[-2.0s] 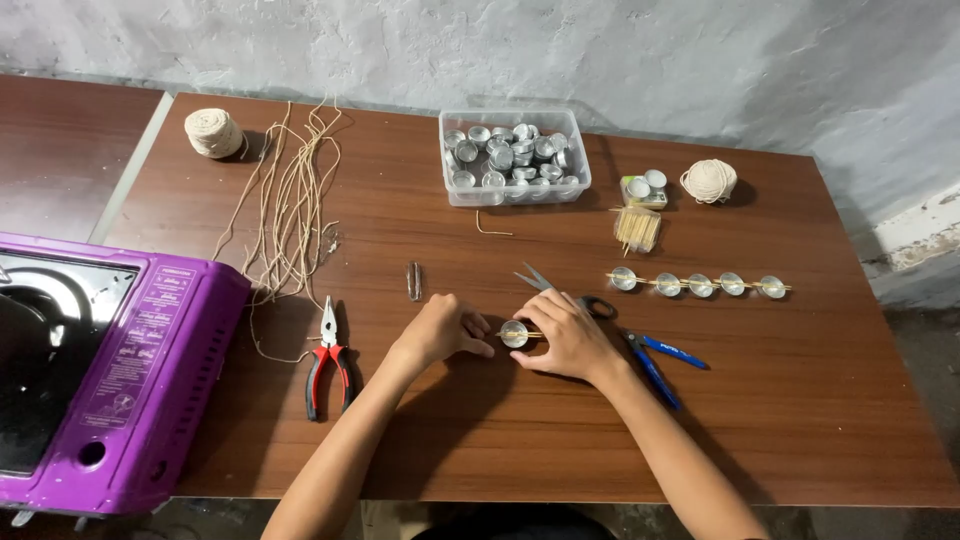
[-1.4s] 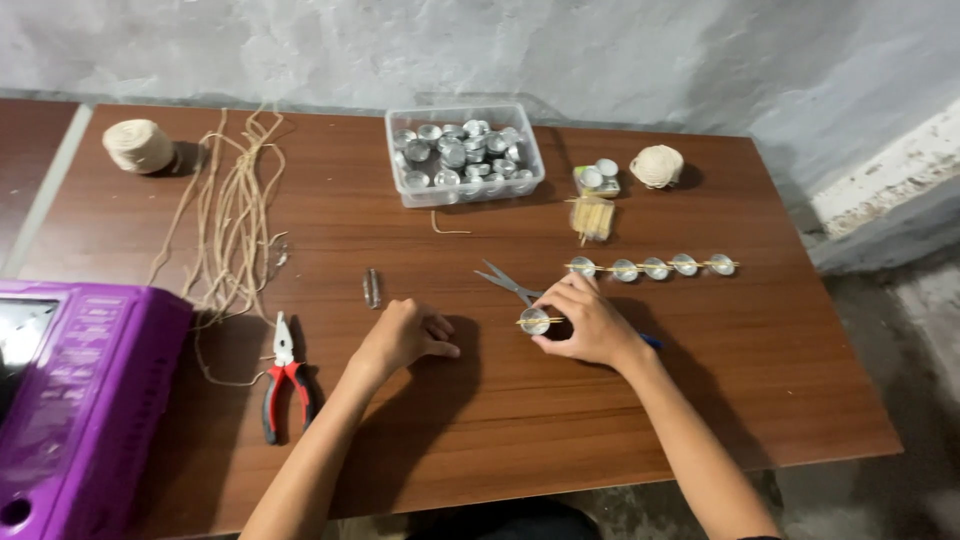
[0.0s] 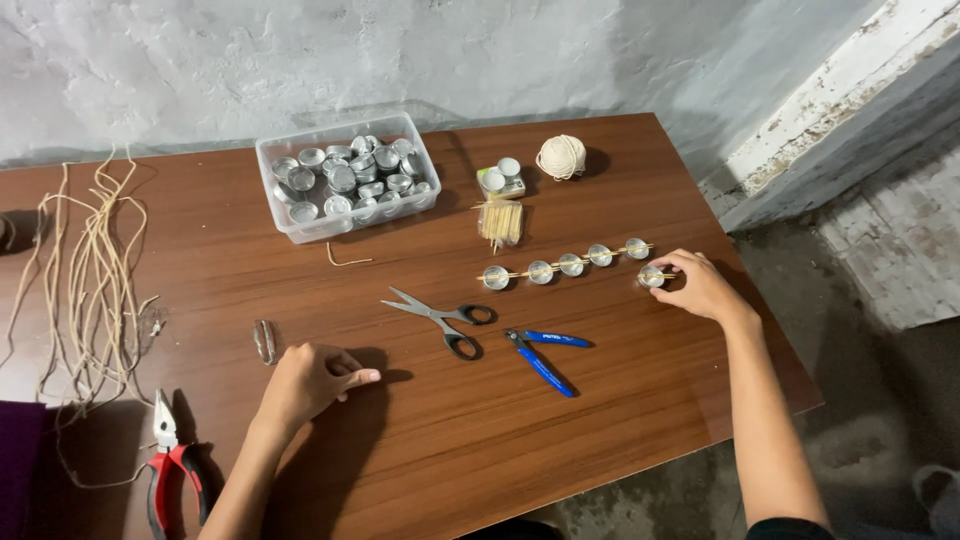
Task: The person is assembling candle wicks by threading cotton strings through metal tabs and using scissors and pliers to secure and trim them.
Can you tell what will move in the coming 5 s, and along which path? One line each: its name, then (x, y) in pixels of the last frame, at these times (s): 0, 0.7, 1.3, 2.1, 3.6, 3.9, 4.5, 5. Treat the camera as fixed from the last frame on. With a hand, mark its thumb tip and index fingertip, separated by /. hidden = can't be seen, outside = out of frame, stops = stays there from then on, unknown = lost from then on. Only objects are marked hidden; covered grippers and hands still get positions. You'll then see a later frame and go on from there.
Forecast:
tealight cup with wick and toothpicks: (651, 276) (617, 338) stops
empty aluminium tealight cup: hidden hidden hidden (445, 332) (401, 367) stops
left hand: (376, 380)/(360, 376) (382, 362)/(363, 361) (377, 371)/(352, 375) (365, 361)/(339, 368) (354, 353)/(346, 356) (356, 354)/(346, 357) (360, 354)/(349, 351) (349, 344)/(337, 331)
right hand: (651, 299)/(650, 267) (516, 229)/(519, 216) (420, 191)/(424, 188) (442, 341)/(432, 342) (393, 399)/(386, 344) (392, 397)/(387, 342) (394, 396)/(389, 343) (418, 369)/(405, 345)

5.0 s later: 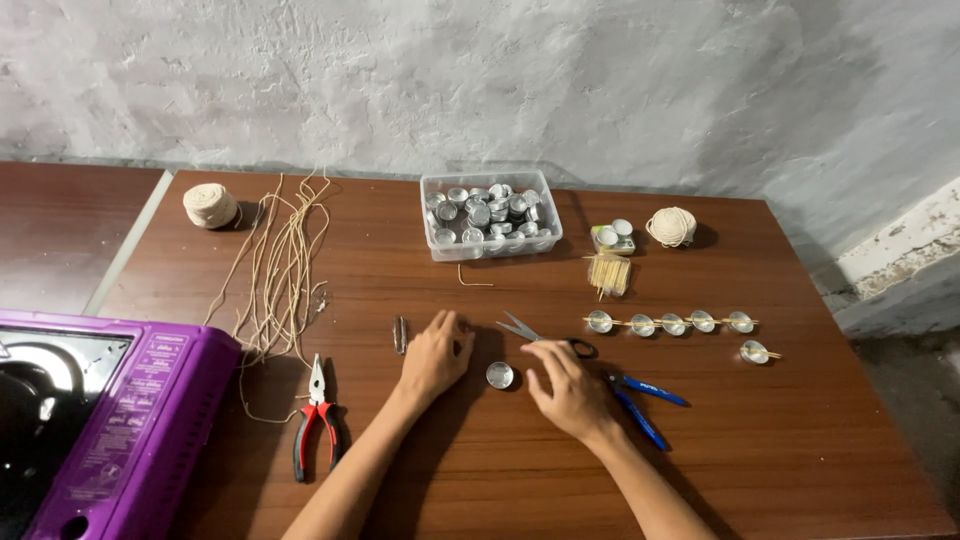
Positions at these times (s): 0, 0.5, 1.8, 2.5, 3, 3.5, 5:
black-handled scissors: (542, 342) (542, 342) (518, 338) stops
short bent cotton string: (468, 283) (480, 291) (491, 305) (495, 308) stops
left hand: (471, 340)/(463, 327) (473, 291)/(468, 282) (491, 306)/(496, 305) (492, 308)/(498, 309) (497, 312)/(502, 310) stops
right hand: (529, 372)/(523, 348) (561, 374)/(569, 342) (512, 361)/(513, 349) (504, 364)/(507, 357) (510, 365)/(509, 361) stops

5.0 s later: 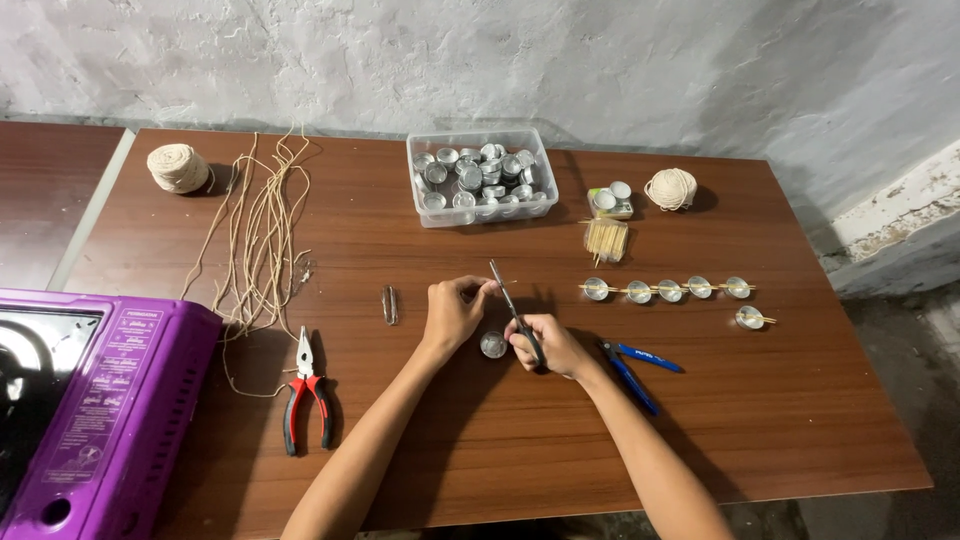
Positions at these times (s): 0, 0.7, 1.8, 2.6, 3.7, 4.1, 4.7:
black-handled scissors: (516, 318) (534, 309) (550, 324) (540, 327) stops
short bent cotton string: (494, 285) hidden (451, 261) stops
strip of metal staples: (390, 305) (390, 305) (390, 305) hidden (480, 315) stops
left hand: (495, 283)/(496, 283) (459, 256)/(459, 254) (505, 377)/(497, 329) (401, 300)/(359, 299) (500, 327)/(493, 298) (491, 311)/(497, 305) (492, 311)/(494, 306)
right hand: (508, 337)/(506, 337) (533, 340)/(530, 318) (556, 341)/(559, 330) (545, 326)/(546, 314) (503, 317)/(500, 313) (507, 316)/(505, 310) (524, 319)/(527, 300)

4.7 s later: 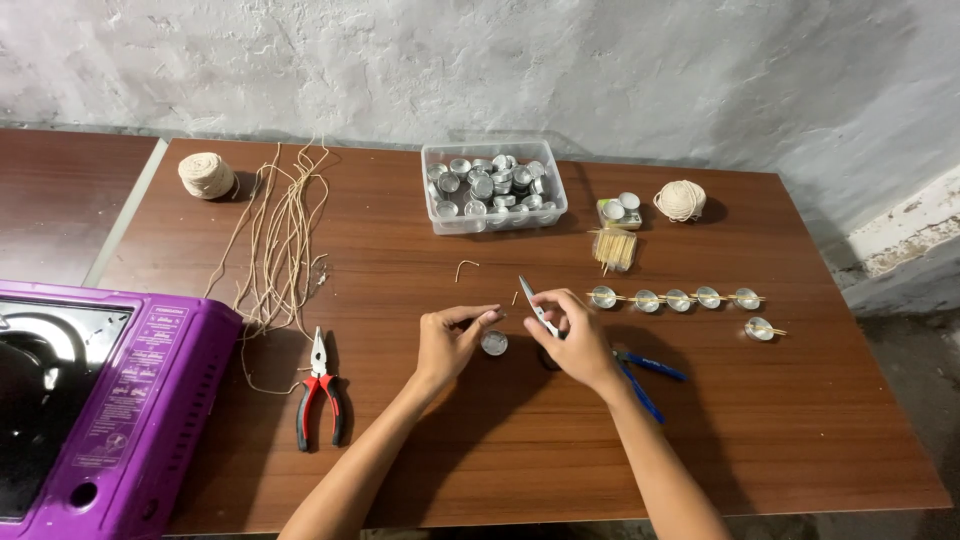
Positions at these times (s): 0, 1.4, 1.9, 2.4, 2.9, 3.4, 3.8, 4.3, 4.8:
strip of metal staples: (486, 315) (489, 318) (487, 316) (487, 317) (488, 316) (488, 316) (488, 316) (453, 311) hidden
blue-handled cutters: (641, 375) (530, 365) (523, 358) (520, 353) (520, 351) (518, 347) (523, 344) (585, 338) (607, 391)
left hand: (499, 313)/(501, 308) (500, 319)/(504, 307) (498, 318)/(503, 307) (497, 318)/(502, 305) (499, 318)/(503, 306) (497, 315)/(500, 302) (501, 319)/(504, 308) (469, 308)/(474, 302) (417, 291)/(424, 293)
right hand: (530, 321)/(533, 303) (542, 351)/(512, 375) (533, 340)/(506, 366) (529, 339)/(504, 363) (527, 339)/(504, 364) (526, 338)/(507, 364) (530, 339)/(518, 370) (583, 349)/(583, 357) (601, 405)/(611, 368)

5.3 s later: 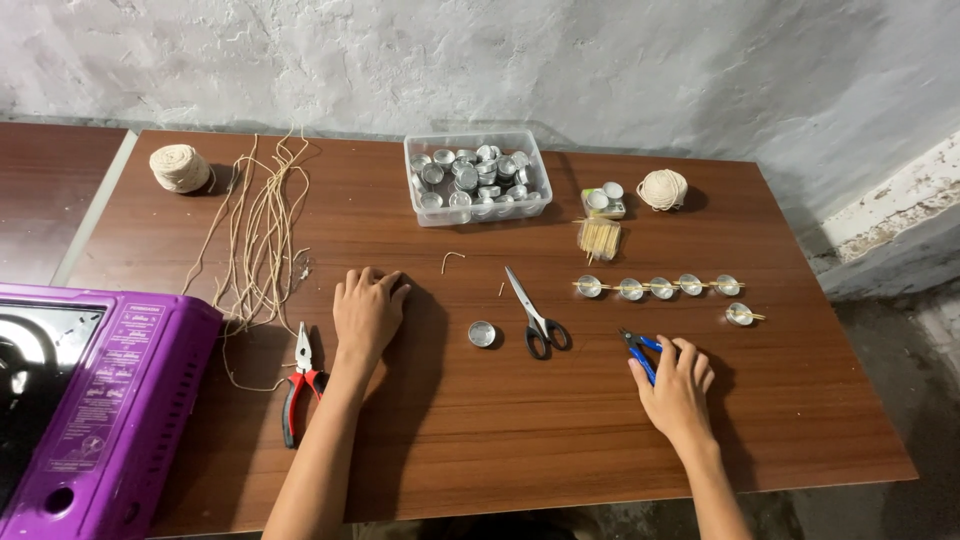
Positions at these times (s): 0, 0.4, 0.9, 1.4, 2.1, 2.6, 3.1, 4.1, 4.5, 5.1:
right hand: (633, 364)/(661, 340) (614, 280)/(605, 274) (597, 262)/(589, 253) (584, 259)/(585, 250) (562, 264)/(561, 256) (596, 275)/(598, 267) (602, 290)/(607, 284) (597, 259)/(597, 245) stops

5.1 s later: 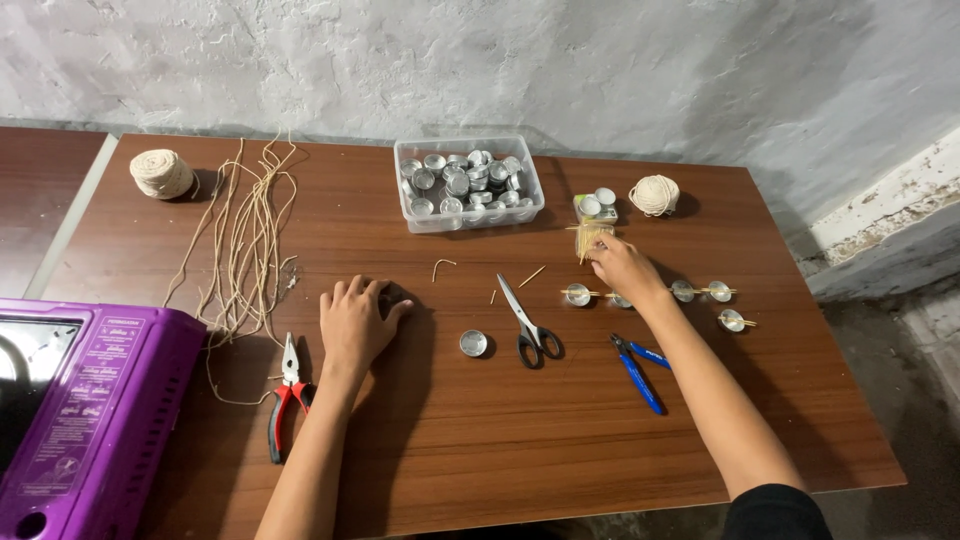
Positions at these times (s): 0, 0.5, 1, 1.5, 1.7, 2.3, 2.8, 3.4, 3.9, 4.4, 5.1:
wooden toothpick: (531, 276) (531, 276) (531, 276) (531, 276) (531, 276) (526, 280) (523, 276) (510, 307) (495, 345) (490, 334) (485, 337)
left hand: (407, 308)/(385, 287) (408, 307)/(385, 286) (408, 307)/(385, 287) (409, 308)/(384, 287) (408, 308)/(384, 287) (408, 306)/(383, 288) (408, 309)/(383, 289) (503, 338)/(497, 327) (495, 332)/(492, 322) (492, 326)/(486, 316) (484, 321)/(477, 311)
right hand: (594, 266)/(590, 259) (589, 269)/(590, 261) (588, 264)/(590, 263) (543, 281)/(547, 278) (533, 289)/(529, 277) (531, 285)/(540, 280) (532, 279)/(536, 276) (506, 349)/(510, 343) (492, 330)/(489, 323) (492, 338)/(489, 327) (485, 344)/(488, 331)

